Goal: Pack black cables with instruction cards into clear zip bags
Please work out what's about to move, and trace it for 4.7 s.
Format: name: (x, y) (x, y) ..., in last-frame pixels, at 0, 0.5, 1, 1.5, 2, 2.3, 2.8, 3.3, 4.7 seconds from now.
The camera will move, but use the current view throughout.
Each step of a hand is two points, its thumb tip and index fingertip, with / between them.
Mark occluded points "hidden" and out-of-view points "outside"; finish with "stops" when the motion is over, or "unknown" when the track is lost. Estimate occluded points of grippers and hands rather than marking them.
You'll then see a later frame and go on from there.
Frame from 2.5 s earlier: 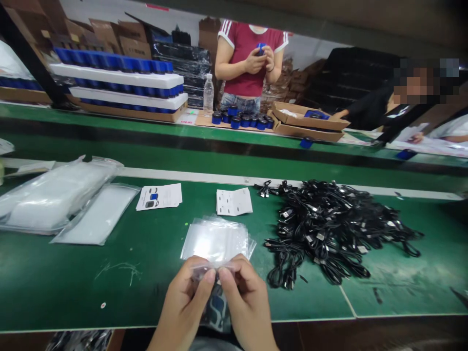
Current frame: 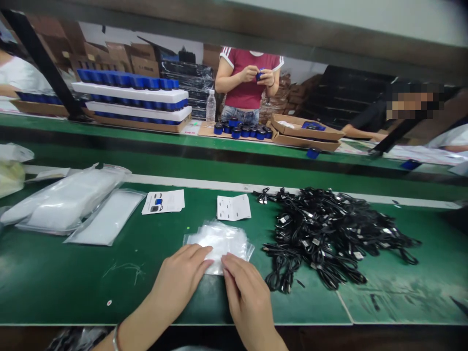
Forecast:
clear zip bag: (217, 252) (217, 254) (216, 256) (214, 275) (212, 276) (208, 271) (190, 267) (202, 268) (189, 224)
folded instruction card: (234, 208) (234, 208) (234, 208) (234, 208) (234, 208) (234, 208) (234, 208) (226, 205) (202, 282)
left hand: (208, 256)/(211, 251) (198, 263)/(218, 253) (199, 269)/(214, 268) (212, 291)/(217, 276) (209, 289)/(216, 278) (207, 279)/(203, 297) (207, 280)/(204, 297) (204, 273)/(199, 292) (184, 244)/(181, 255)
right hand: (232, 271)/(221, 261) (230, 287)/(214, 278) (242, 258)/(232, 275) (210, 277)/(213, 284) (209, 284)/(207, 294) (219, 285)/(209, 287) (222, 282)/(221, 299) (224, 196)/(228, 205) (195, 281)/(203, 259)

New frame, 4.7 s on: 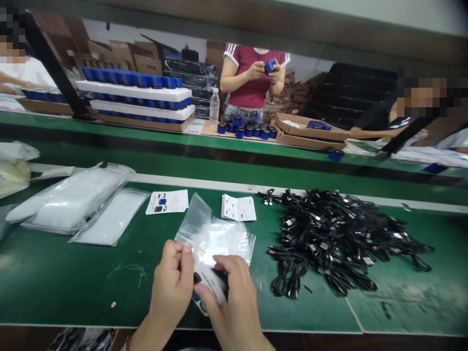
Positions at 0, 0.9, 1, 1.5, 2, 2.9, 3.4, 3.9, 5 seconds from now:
clear zip bag: (195, 226) (203, 245) (208, 245) (209, 260) (206, 247) (203, 251) (199, 258) (218, 251) (221, 300)
folded instruction card: (208, 287) (224, 274) (220, 265) (210, 260) (205, 247) (201, 248) (195, 254) (218, 244) (216, 308)
coiled black cable: hidden hidden hidden (288, 277) (289, 277) (230, 275) (226, 277) (229, 278) (219, 296)
left hand: (190, 247)/(187, 258) (210, 267)/(213, 273) (215, 272)/(218, 276) (221, 292)/(223, 293) (221, 275)/(220, 284) (216, 267)/(218, 265) (212, 284)/(216, 288) (214, 283)/(218, 288) (225, 299)/(224, 285)
right hand: (201, 286)/(209, 263) (225, 277)/(221, 294) (225, 279)/(221, 294) (224, 280)/(218, 263) (302, 264)/(288, 260) (236, 273)/(223, 288) (223, 288)/(210, 284) (235, 302)/(217, 277) (231, 284)/(231, 276)

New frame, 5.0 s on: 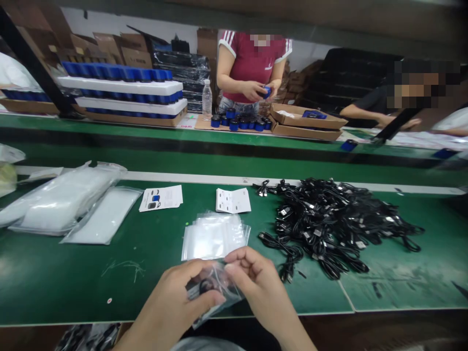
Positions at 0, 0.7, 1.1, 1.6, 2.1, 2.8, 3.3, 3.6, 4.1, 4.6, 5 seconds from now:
clear zip bag: (214, 290) (216, 281) (222, 288) (216, 300) (212, 293) (203, 309) hidden hidden hidden hidden hidden
folded instruction card: (208, 297) (214, 286) (219, 297) (214, 314) (208, 302) (200, 315) hidden hidden hidden hidden hidden
coiled black cable: (211, 286) (217, 284) (226, 293) (218, 309) (214, 298) (204, 311) hidden hidden hidden hidden hidden
left hand: (218, 288)/(217, 275) (202, 262)/(204, 275) (212, 265)/(214, 280) (211, 268)/(217, 279) (210, 269)/(211, 280) (202, 274)/(210, 286) unknown
right hand: (223, 274)/(224, 266) (235, 267)/(237, 281) (232, 264)/(230, 271) (221, 270)/(221, 290) (226, 266)/(227, 280) (210, 283)/(218, 299) (217, 261)/(209, 258) (222, 262)/(210, 254) (228, 266)/(224, 245) (225, 259)/(218, 246) (226, 256)/(226, 234)

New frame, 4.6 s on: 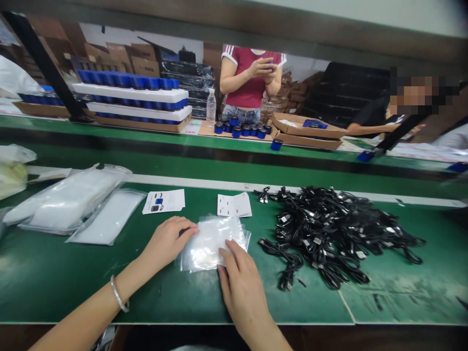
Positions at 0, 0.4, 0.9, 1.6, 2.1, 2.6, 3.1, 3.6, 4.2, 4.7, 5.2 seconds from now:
clear zip bag: (210, 247) (199, 252) (205, 270) (207, 279) (209, 276) (208, 280) (209, 273) (212, 270) (210, 272) (203, 261) (203, 257)
left hand: (198, 228)/(198, 234) (192, 232)/(191, 243) (205, 277)/(209, 268) (209, 280)/(214, 280) (208, 277)/(212, 272) (208, 278)/(212, 288) (209, 274)/(198, 260) (210, 280)/(204, 275) (211, 286)/(210, 284) (216, 280)/(215, 281) (214, 282)/(211, 294)
right hand: (225, 264)/(219, 251) (226, 260)/(227, 239) (205, 267)/(208, 276) (207, 271)/(205, 281) (211, 277)/(206, 282) (215, 275)/(210, 282) (220, 277)/(213, 273) (218, 284)/(205, 278) (220, 284)/(214, 299) (223, 285)/(212, 290) (222, 282)/(209, 282)

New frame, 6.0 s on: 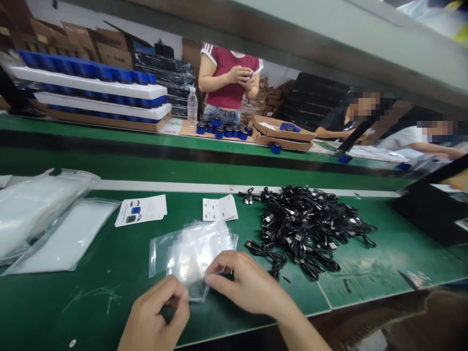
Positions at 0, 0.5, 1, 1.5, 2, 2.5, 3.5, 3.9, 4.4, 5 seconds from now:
clear zip bag: (189, 270) (181, 277) (181, 280) (181, 276) (169, 236) (160, 244) (186, 256) (192, 262) (180, 275) (182, 268)
folded instruction card: (220, 209) (217, 209) (217, 210) (222, 207) (183, 279) (185, 286) (196, 266) (194, 268) (176, 278) (180, 267)
coiled black cable: (262, 252) (262, 252) (262, 252) (262, 252) (262, 252) (262, 252) (262, 252) (262, 252) (262, 252) (256, 243)
left hand: (183, 292)/(178, 312) (180, 289)/(175, 311) (181, 289)/(177, 311) (183, 286)/(177, 306) (160, 250)/(162, 259) (153, 253)/(155, 264) (189, 280)/(193, 292) (187, 275)/(186, 290) (204, 306)/(208, 308) (200, 277)/(200, 284)
right hand: (208, 275)/(205, 279) (202, 200)/(219, 210) (200, 207)/(215, 208) (217, 200)/(218, 201) (197, 286)/(185, 296) (179, 301)/(177, 318) (204, 295)/(203, 306) (206, 288)/(203, 274) (199, 280)/(192, 293) (263, 246)/(249, 227)

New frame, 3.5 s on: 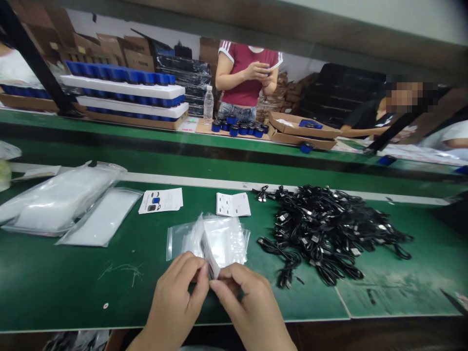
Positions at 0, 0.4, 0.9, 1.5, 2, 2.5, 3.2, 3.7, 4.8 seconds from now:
clear zip bag: (200, 244) (206, 249) (195, 261) (197, 255) (189, 254) (197, 259) (204, 307) (217, 295) (212, 300)
folded instruction card: (209, 253) (208, 256) (193, 262) (196, 254) (188, 251) (194, 255) (200, 315) (217, 306) (213, 307)
coiled black cable: (274, 248) (274, 248) (274, 248) (269, 239) (228, 272) (211, 269) (208, 291) (217, 286) (208, 300)
left hand: (203, 265)/(206, 277) (201, 261)/(200, 274) (216, 290)/(220, 293) (213, 265)/(213, 272) (206, 264)/(207, 272) (205, 281)/(210, 284) (210, 293)/(214, 266) (225, 278)/(226, 275) (211, 270)/(213, 273)
right hand: (217, 281)/(216, 290) (219, 275)/(216, 262) (212, 267)/(205, 278) (276, 243)/(262, 224) (242, 275)/(228, 270) (224, 275)/(216, 272) (224, 281)/(209, 289) (225, 287)/(227, 271) (232, 276)/(233, 288)

